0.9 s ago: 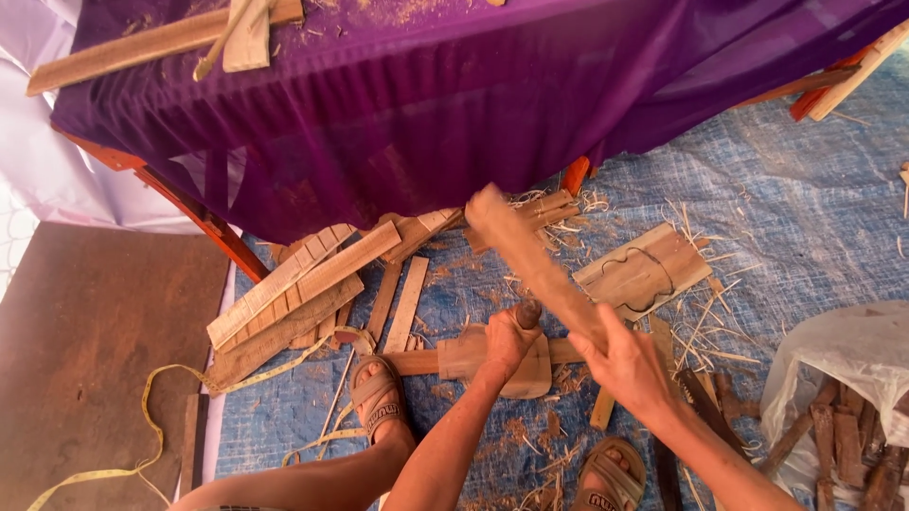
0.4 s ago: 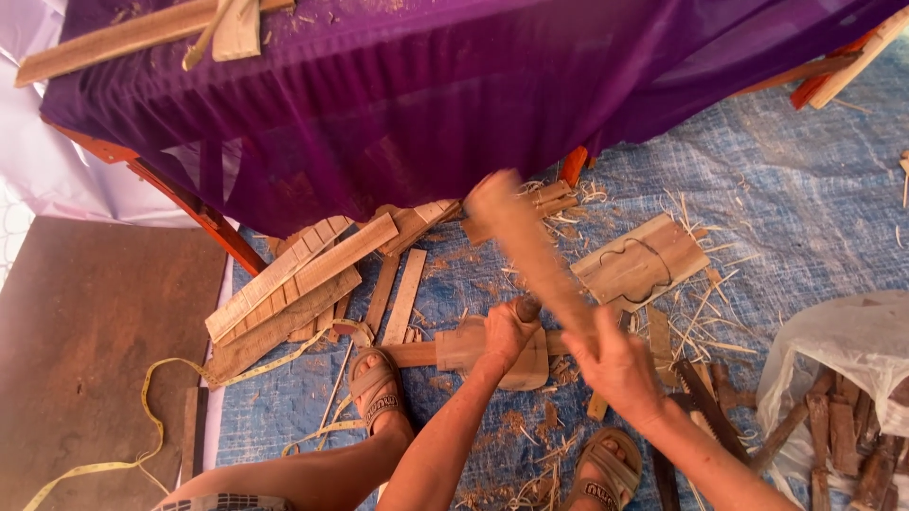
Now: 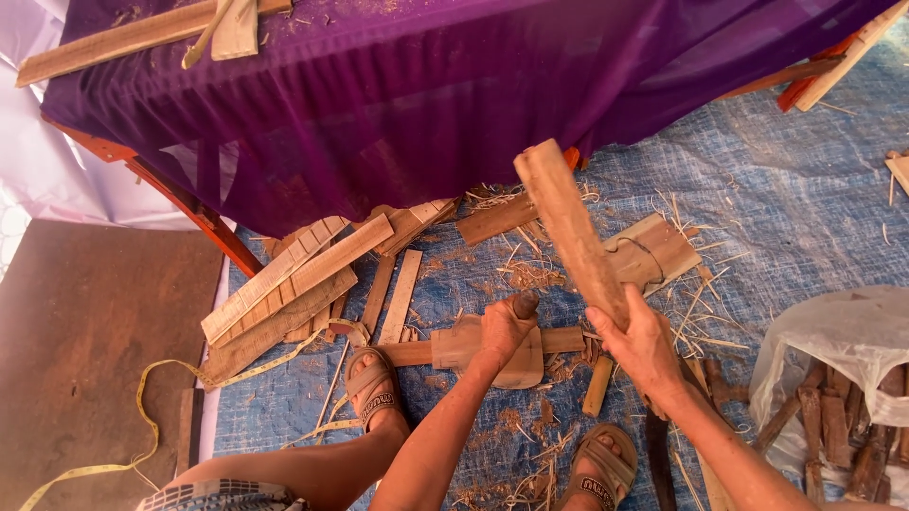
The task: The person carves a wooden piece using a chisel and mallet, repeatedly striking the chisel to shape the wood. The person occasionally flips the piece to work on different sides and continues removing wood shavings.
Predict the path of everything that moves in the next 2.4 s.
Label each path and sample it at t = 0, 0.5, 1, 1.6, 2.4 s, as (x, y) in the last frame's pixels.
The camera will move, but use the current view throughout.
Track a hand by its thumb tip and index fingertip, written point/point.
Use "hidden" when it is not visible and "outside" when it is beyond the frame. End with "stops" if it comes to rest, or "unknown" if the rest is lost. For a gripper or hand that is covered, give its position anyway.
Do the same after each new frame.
long wooden mallet club: (588, 260) (588, 251) (584, 247) (548, 275) (557, 282)
right hand: (591, 311)/(605, 301) (596, 311)/(614, 294) (585, 310)/(602, 310) (569, 326)/(582, 319) (574, 330)/(586, 320)

